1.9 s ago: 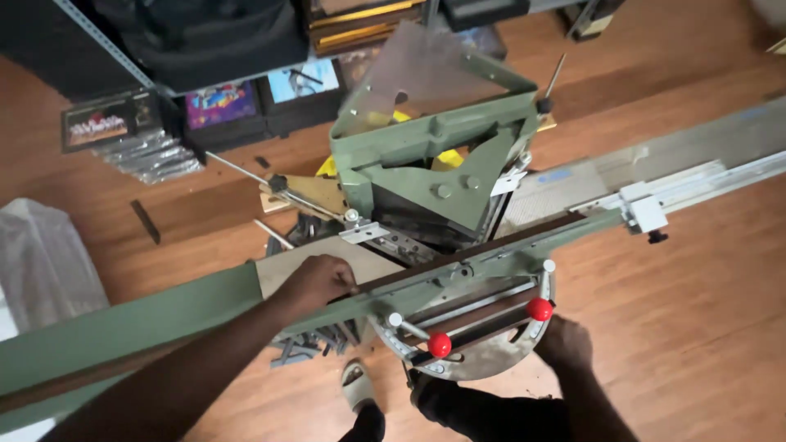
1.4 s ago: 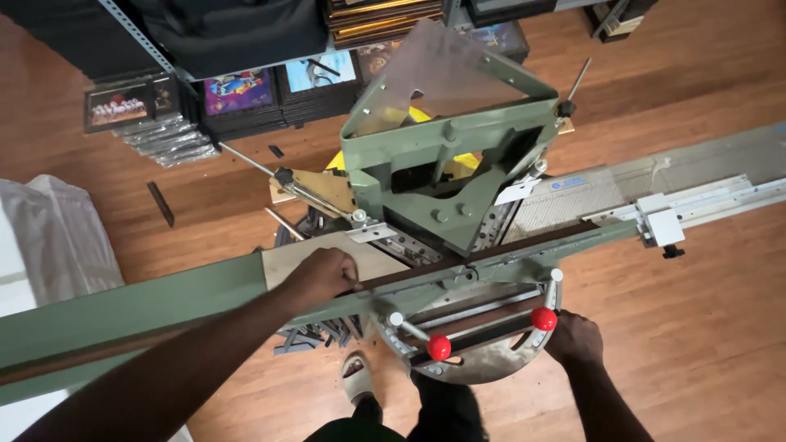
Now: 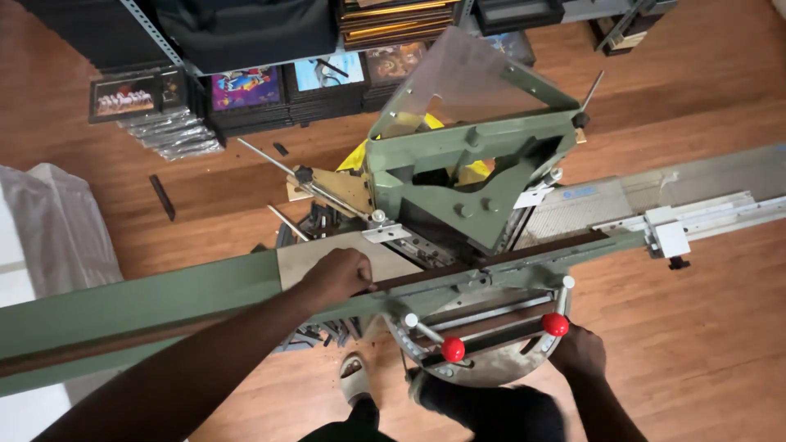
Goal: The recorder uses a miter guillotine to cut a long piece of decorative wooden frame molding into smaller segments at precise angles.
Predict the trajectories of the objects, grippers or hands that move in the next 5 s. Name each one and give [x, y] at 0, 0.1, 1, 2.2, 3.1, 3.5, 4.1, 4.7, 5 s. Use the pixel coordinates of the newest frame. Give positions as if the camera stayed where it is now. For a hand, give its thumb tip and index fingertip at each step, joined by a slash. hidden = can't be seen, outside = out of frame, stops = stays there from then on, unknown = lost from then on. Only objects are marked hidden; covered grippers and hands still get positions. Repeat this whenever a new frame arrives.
long dark wooden molding strip: [301, 301] [302, 301] [295, 301] [235, 302] [201, 319] [281, 288] [300, 280] [325, 285] [324, 277]
short dark molding segment: hidden hidden hidden [673, 223] [499, 327] stops
feed lever with red knob: [569, 347] [572, 348] [567, 349] [565, 370] [565, 370] [565, 370] [565, 370] [565, 370] [558, 353]
green guillotine blade head: [469, 174] [473, 176] [467, 176] [472, 158] stops
left hand: [372, 286]/[368, 284] [372, 287]/[367, 285] [363, 283]/[362, 284] [370, 261]/[360, 266] [332, 282]/[338, 278] [393, 267]/[400, 260] [405, 262]/[410, 257] [372, 271]/[371, 268] [391, 265]/[388, 262]
right hand: [549, 336]/[558, 333] [551, 335]/[560, 331] [544, 338]/[561, 336] [626, 228]/[630, 223] [502, 338]/[488, 342] [511, 345]/[504, 348] [510, 346]/[504, 346] [549, 380]/[545, 377] [541, 344]/[557, 333]

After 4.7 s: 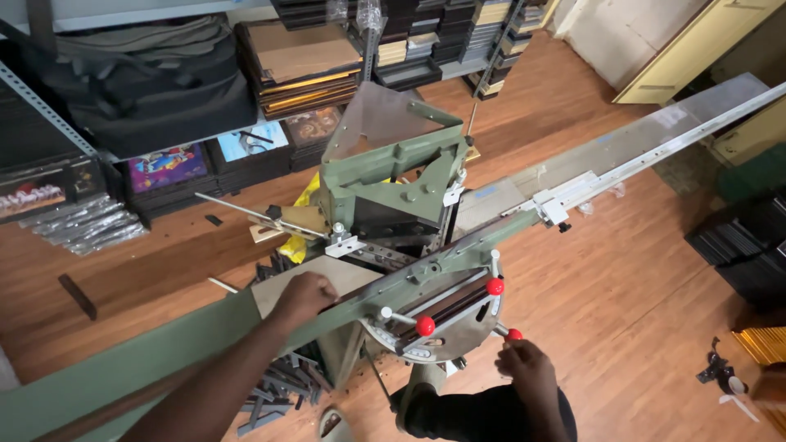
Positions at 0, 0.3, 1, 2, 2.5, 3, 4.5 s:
long dark wooden molding strip: [295, 324] [292, 317] [299, 320] [295, 325] [290, 331] [293, 324] [204, 352]
feed lever with red knob: [512, 336] [507, 326] [517, 316] [522, 306] [521, 315] [521, 293] [512, 336]
green guillotine blade head: [391, 184] [391, 184] [402, 185] [407, 186] [404, 192] [405, 190] [392, 173]
left hand: [335, 300]/[334, 298] [351, 290]/[347, 289] [351, 297]/[344, 293] [350, 295]/[345, 292] [352, 295]/[345, 295] [349, 290]/[344, 293] [348, 273]/[334, 283]
right hand: [505, 347]/[503, 346] [492, 322]/[502, 310] [495, 317]/[504, 313] [501, 306]/[509, 302] [498, 310]/[505, 305] [500, 298]/[506, 291] [504, 218]/[488, 201]

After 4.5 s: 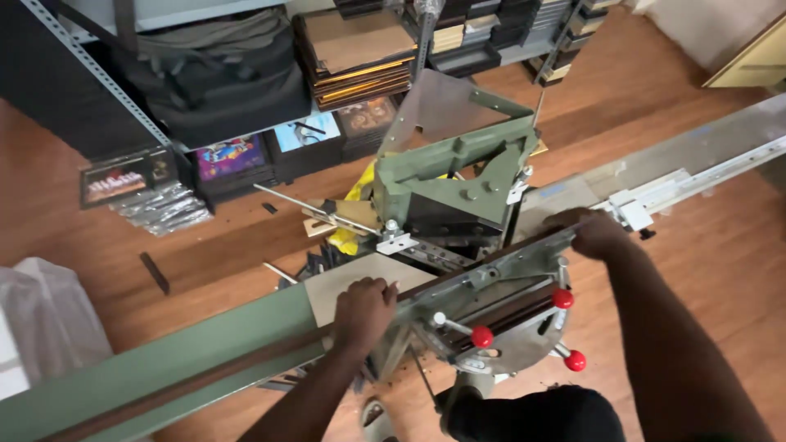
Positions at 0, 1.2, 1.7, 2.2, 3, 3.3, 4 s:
long dark wooden molding strip: [252, 359] [277, 355] [332, 328] [340, 318] [339, 326] [330, 328] [337, 327]
short dark molding segment: [531, 242] [508, 338] stops
feed lever with red knob: [574, 360] [574, 360] [574, 360] [568, 356] [575, 334] [574, 328] [580, 324]
green guillotine blade head: [456, 178] [456, 178] [456, 178] [456, 178] [448, 195] [448, 194] [453, 191]
left hand: [396, 286]/[381, 295] [381, 309]/[385, 301] [367, 311]/[367, 306] [396, 296]/[395, 292] [391, 303]/[392, 301] stops
right hand: [569, 231]/[552, 212] [493, 347]/[486, 359] [534, 373]/[525, 385] [549, 358]/[562, 345] [557, 327]/[567, 326] [559, 321]/[566, 320] [560, 318]/[568, 317]

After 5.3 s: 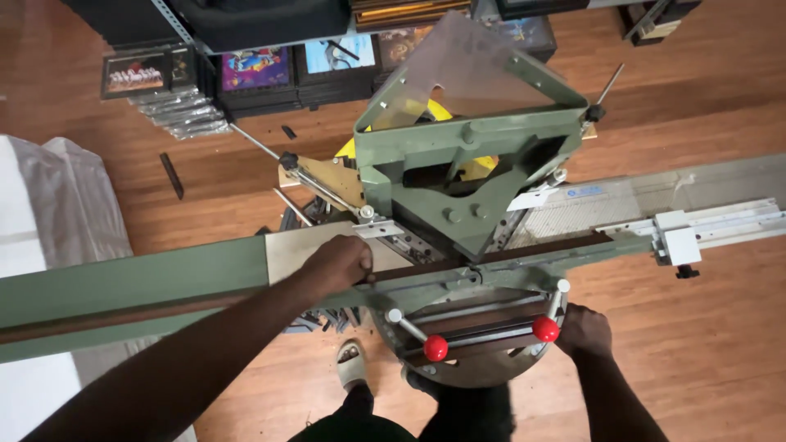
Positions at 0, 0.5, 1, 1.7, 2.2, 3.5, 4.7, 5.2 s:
long dark wooden molding strip: [301, 289] [294, 290] [229, 303] [230, 306] [225, 308] [312, 289] [303, 304] [305, 306]
short dark molding segment: hidden hidden [543, 246] [774, 347] [493, 365] [496, 376] stops
feed lever with red knob: [577, 328] [563, 364] [555, 378] [555, 378] [555, 378] [555, 394] [574, 363] [587, 353]
left hand: [372, 264]/[369, 269] [362, 272]/[362, 271] [369, 269]/[353, 273] [369, 263]/[357, 268] [348, 275]/[342, 273] [374, 282]/[370, 277] [374, 287]/[372, 283] [375, 293]/[369, 285]
right hand: [552, 321]/[564, 316] [541, 341]/[551, 339] [599, 290]/[614, 256] [683, 306]/[708, 311] [482, 363]/[468, 366] [544, 391]/[550, 388] [551, 345]/[564, 345] [554, 344]/[568, 338]

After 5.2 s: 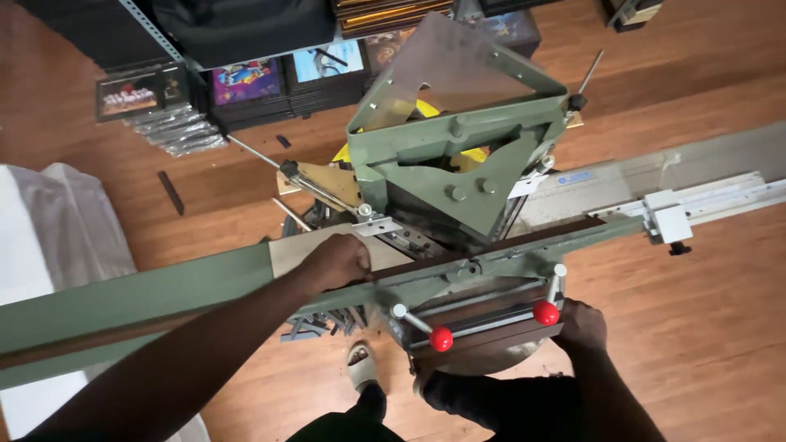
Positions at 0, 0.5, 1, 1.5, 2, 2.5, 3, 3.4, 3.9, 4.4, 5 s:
long dark wooden molding strip: [301, 292] [299, 289] [301, 288] [306, 289] [292, 289] [225, 311] [221, 310] [227, 307] [216, 314] [214, 304] [275, 287]
short dark molding segment: hidden hidden hidden hidden hidden [543, 226] [537, 226] [539, 224] [624, 345] [496, 339] [481, 340]
feed lever with red knob: [575, 323] [572, 319] [574, 325] [573, 312] [560, 341] [550, 364] stops
green guillotine blade head: [459, 160] [455, 164] [461, 162] [453, 167] [453, 162] [432, 161] stops
left hand: [367, 277]/[361, 270] [362, 270]/[360, 266] [368, 268]/[365, 263] [360, 272]/[358, 269] [355, 276]/[350, 271] [355, 259]/[341, 270] [352, 260]/[338, 269] [354, 262]/[339, 271] [350, 264]/[339, 273] [323, 273]/[329, 271] [336, 264]/[344, 260]
right hand: [543, 317]/[556, 312] [549, 311]/[557, 308] [543, 317]/[556, 313] [558, 316]/[561, 304] [528, 328]/[542, 327] [570, 308]/[577, 299] [577, 224]/[550, 216] [581, 228]/[556, 214] [571, 349]/[588, 347] [491, 326]/[479, 336] [499, 386]/[491, 386]

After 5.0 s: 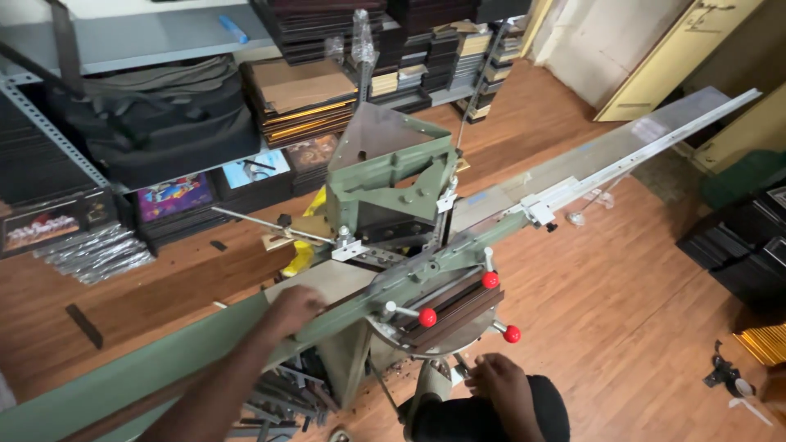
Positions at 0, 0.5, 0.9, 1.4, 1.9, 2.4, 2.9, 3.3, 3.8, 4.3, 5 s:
long dark wooden molding strip: [270, 343] [292, 330] [273, 341] [301, 323] [293, 325] [298, 322] [290, 333] [298, 324] [296, 324] [277, 334] [189, 365]
feed lever with red knob: [510, 333] [510, 333] [497, 336] [507, 325] [508, 324] [510, 309] [511, 316] [508, 297] [505, 295] [510, 330] [499, 337]
green guillotine blade head: [388, 188] [388, 188] [388, 188] [396, 190] [396, 193] [397, 196] [395, 203] [395, 202] [391, 209] [402, 195] [388, 192]
left hand: [323, 307]/[328, 303] [353, 295]/[360, 290] [351, 300]/[356, 293] [347, 298]/[350, 299] [349, 293]/[348, 294] [344, 296]/[346, 299] [346, 297]/[346, 300] [344, 296]/[346, 299] [342, 296]/[344, 298] [349, 300]/[349, 300] [337, 288]/[329, 295]
right hand: [481, 358]/[475, 365] [493, 366]/[489, 372] [482, 342]/[490, 319] [486, 320]/[493, 320] [489, 319]/[495, 319] [489, 314]/[497, 311] [492, 317]/[495, 313] [493, 307]/[496, 302] [498, 305]/[494, 298] [489, 327]/[497, 319] [483, 239]/[476, 235]

